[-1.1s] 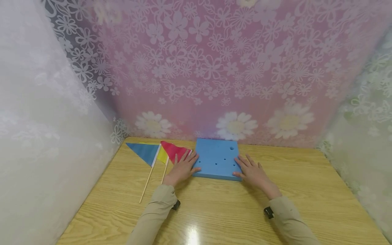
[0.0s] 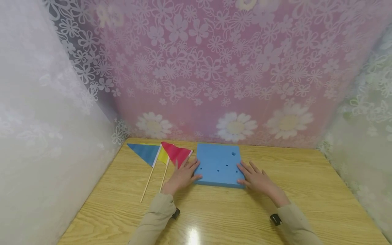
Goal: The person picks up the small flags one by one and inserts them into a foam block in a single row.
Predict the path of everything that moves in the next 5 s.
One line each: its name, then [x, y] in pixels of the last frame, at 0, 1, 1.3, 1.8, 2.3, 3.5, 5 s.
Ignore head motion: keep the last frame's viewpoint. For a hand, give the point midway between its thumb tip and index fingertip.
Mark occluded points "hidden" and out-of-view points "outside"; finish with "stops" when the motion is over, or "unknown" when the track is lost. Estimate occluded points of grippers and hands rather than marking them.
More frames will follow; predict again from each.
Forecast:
red triangular flag: [179, 154] [179, 154] [179, 154] [179, 154] [180, 156] [179, 149] [215, 129]

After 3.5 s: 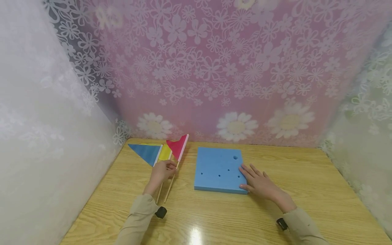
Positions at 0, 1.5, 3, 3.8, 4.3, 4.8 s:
red triangular flag: [178, 150] [214, 130] [237, 131] stops
left hand: [182, 169] [224, 151] [247, 151] [247, 155] stops

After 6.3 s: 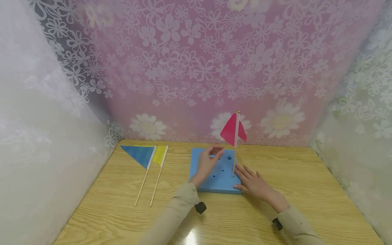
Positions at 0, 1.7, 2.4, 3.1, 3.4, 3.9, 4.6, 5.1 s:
yellow triangular flag: [160, 157] [160, 157] [161, 154] [166, 146] [169, 142] [177, 134] [200, 124] [205, 127]
left hand: [227, 149] [163, 174] [165, 172] [172, 164] [176, 161] [186, 155] [209, 147] [217, 149]

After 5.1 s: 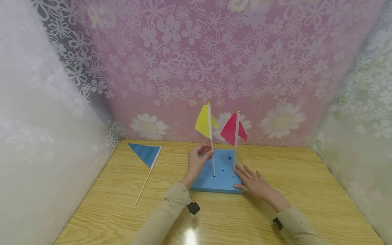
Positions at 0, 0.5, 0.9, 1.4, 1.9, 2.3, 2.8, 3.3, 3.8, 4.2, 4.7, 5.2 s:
yellow triangular flag: [206, 127] [207, 128] [212, 133] stops
left hand: [217, 149] [218, 151] [220, 155] [221, 156] [221, 156] [221, 156] [221, 155] [194, 148] [160, 153] [152, 168] [154, 175] [154, 169]

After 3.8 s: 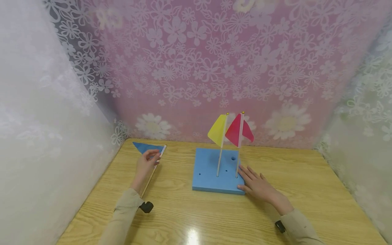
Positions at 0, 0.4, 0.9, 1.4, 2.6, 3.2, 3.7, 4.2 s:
blue triangular flag: [151, 149] [151, 149] [154, 155] [151, 151] [175, 132] [189, 124] [192, 128] hidden
left hand: [164, 152] [156, 167] [158, 173] [157, 168] [185, 151] [200, 145] [203, 148] unknown

